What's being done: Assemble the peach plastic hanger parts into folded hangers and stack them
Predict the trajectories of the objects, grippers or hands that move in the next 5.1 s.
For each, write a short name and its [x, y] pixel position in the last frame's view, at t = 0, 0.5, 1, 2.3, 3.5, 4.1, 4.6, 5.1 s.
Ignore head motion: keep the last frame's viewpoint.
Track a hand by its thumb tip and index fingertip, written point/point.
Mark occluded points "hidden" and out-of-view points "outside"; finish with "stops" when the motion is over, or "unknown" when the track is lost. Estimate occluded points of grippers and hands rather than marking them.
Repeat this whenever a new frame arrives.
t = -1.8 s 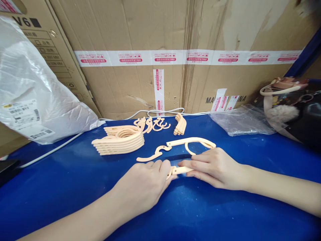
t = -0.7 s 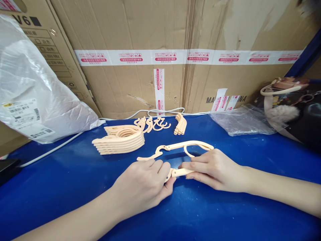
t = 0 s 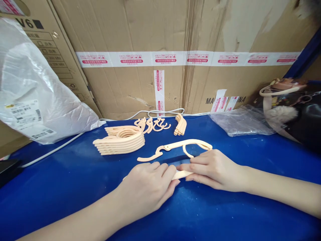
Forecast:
peach folding hanger: [193, 150] [186, 144] [188, 158] [186, 164] [185, 194] [161, 163] [173, 161] [174, 157]
peach hanger end piece: hidden hidden hidden [178, 178] [171, 173] [169, 149] hidden hidden
peach hanger end piece: [155, 154] [155, 154] [155, 154] [155, 154] [163, 142] [186, 149] [186, 148] [186, 154]
left hand: [177, 179]/[172, 178] [173, 174]/[167, 177] [171, 187]/[168, 185] [173, 190]/[180, 183] [177, 189]/[163, 183] [155, 150]/[158, 153] [180, 168]/[180, 157] [180, 165]/[178, 166]
right hand: [190, 178]/[178, 169] [198, 163]/[189, 159] [194, 151]/[185, 150] [193, 151]/[186, 152] [174, 131]/[175, 135] [187, 154]/[185, 156] [189, 149]/[187, 157] [188, 151]/[197, 163]

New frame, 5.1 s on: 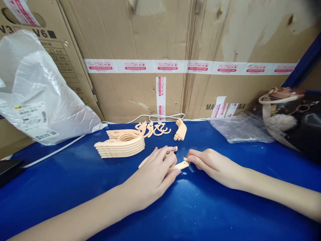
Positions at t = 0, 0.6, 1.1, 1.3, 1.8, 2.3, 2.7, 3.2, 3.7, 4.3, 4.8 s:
peach folding hanger: [173, 162] [173, 161] [173, 161] [173, 161] [173, 161] [173, 163] [168, 170] [167, 169] [169, 175] [174, 176] [185, 179]
peach hanger end piece: hidden [170, 155] [171, 155] [171, 156] [171, 157] [172, 159] hidden hidden hidden [165, 158] [174, 166]
peach hanger end piece: [186, 159] [190, 163] [192, 166] [194, 167] [195, 169] [197, 172] [199, 172] [181, 159] [181, 178] [185, 163] [175, 180]
left hand: [179, 171]/[178, 172] [177, 171]/[177, 173] [177, 170]/[177, 174] [177, 172]/[176, 175] [178, 172]/[176, 174] [179, 175]/[178, 177] [173, 166]/[172, 168] [167, 163]/[173, 154] [169, 165]/[172, 158] [154, 162]/[174, 153] [173, 193]/[183, 159]
right hand: [187, 157]/[196, 169] [188, 167]/[187, 168] [189, 167]/[185, 164] [189, 169]/[184, 164] [189, 170]/[187, 169] [189, 172]/[188, 174] [196, 176]/[193, 176] [198, 166]/[184, 171] [195, 192]/[183, 184] [195, 162]/[188, 164] [190, 171]/[183, 166]

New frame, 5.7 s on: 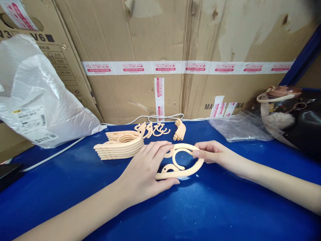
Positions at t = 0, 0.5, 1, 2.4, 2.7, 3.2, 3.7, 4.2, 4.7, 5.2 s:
peach folding hanger: [181, 162] [180, 159] [117, 130] [121, 135] stops
left hand: [177, 179]/[175, 149] [174, 171]/[179, 146] [116, 134]/[115, 118] [111, 124]/[113, 124] [114, 130]/[113, 132] [113, 131]/[113, 131] [102, 117]/[102, 117] [159, 182]/[166, 184] [157, 174]/[164, 175] [156, 175]/[167, 168]
right hand: [191, 152]/[200, 160] [194, 147]/[201, 160] [190, 185]/[175, 163] [190, 184]/[175, 162] [190, 185]/[175, 162] [190, 184]/[176, 162] [190, 184]/[176, 162] [187, 147]/[184, 147] [178, 125]/[182, 128] [180, 125]/[183, 126]

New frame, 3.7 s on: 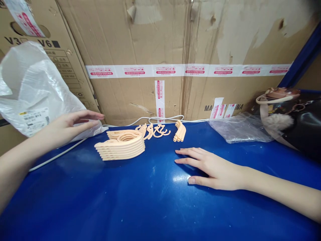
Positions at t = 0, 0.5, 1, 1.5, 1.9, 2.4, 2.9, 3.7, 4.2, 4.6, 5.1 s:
pair of curved peach hanger arms: [182, 133] [182, 133] [182, 131] [184, 131] [186, 131] [177, 160] [176, 170] [183, 175] [182, 176] [183, 180] [182, 180]
left hand: [105, 119]/[104, 118] [159, 182]/[165, 184] [157, 174]/[164, 175] [156, 175]/[167, 168] [156, 174]/[167, 169] [164, 175]/[174, 157] [165, 172]/[165, 177] [166, 177]/[165, 175] [167, 181]/[163, 181] [171, 183]/[164, 183] [172, 184]/[167, 177]
right hand: [189, 184]/[175, 162] [187, 148]/[184, 147] [178, 126]/[182, 129] [180, 127]/[183, 127] [180, 126]/[182, 126] [188, 166]/[175, 154] [184, 176]/[175, 166] [191, 186]/[202, 180] [188, 189]/[199, 178] [180, 167]/[186, 162] [156, 131]/[160, 130]

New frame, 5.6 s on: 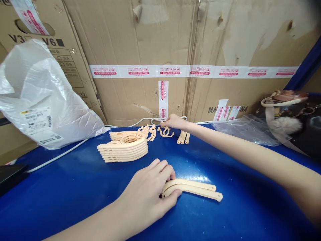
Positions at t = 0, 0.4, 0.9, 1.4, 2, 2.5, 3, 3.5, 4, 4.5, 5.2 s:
peach hanger hook: hidden hidden [152, 142] [152, 142] [152, 142] [152, 142] [152, 142] [152, 142] [151, 144] [178, 157] [200, 169]
right hand: [160, 125]/[162, 125] [164, 121]/[166, 124] [164, 122]/[164, 120] [167, 123]/[165, 122] [165, 124]/[164, 126] [169, 125]/[169, 129] [161, 129]/[163, 128] [162, 136]/[158, 138] [158, 149]/[156, 149] [185, 166]/[186, 168] [185, 144]/[181, 145]

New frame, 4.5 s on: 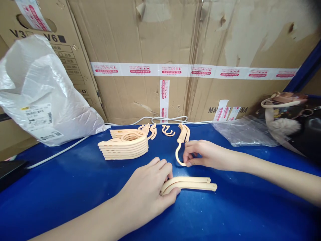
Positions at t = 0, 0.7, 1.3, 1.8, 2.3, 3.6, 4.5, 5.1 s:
peach hanger hook: [178, 155] [200, 167] [200, 167] [200, 167] [200, 167] [201, 168] [196, 143] [197, 146]
pair of peach hanger end pieces: [153, 132] [153, 132] [153, 132] [153, 132] [157, 126] [175, 153] [179, 153] [179, 154]
left hand: [176, 188]/[171, 187] [176, 192]/[170, 185] [174, 191]/[169, 186] [173, 190]/[168, 185] [173, 191]/[168, 186] [177, 179]/[174, 160] [180, 184]/[178, 160] [181, 186]/[178, 160]
right hand: [186, 164]/[187, 166] [185, 143]/[181, 144] [151, 129]/[150, 126] [152, 130]/[151, 128] [162, 126]/[162, 121] [200, 157]/[191, 157] [186, 155]/[186, 157] [188, 157]/[185, 156]

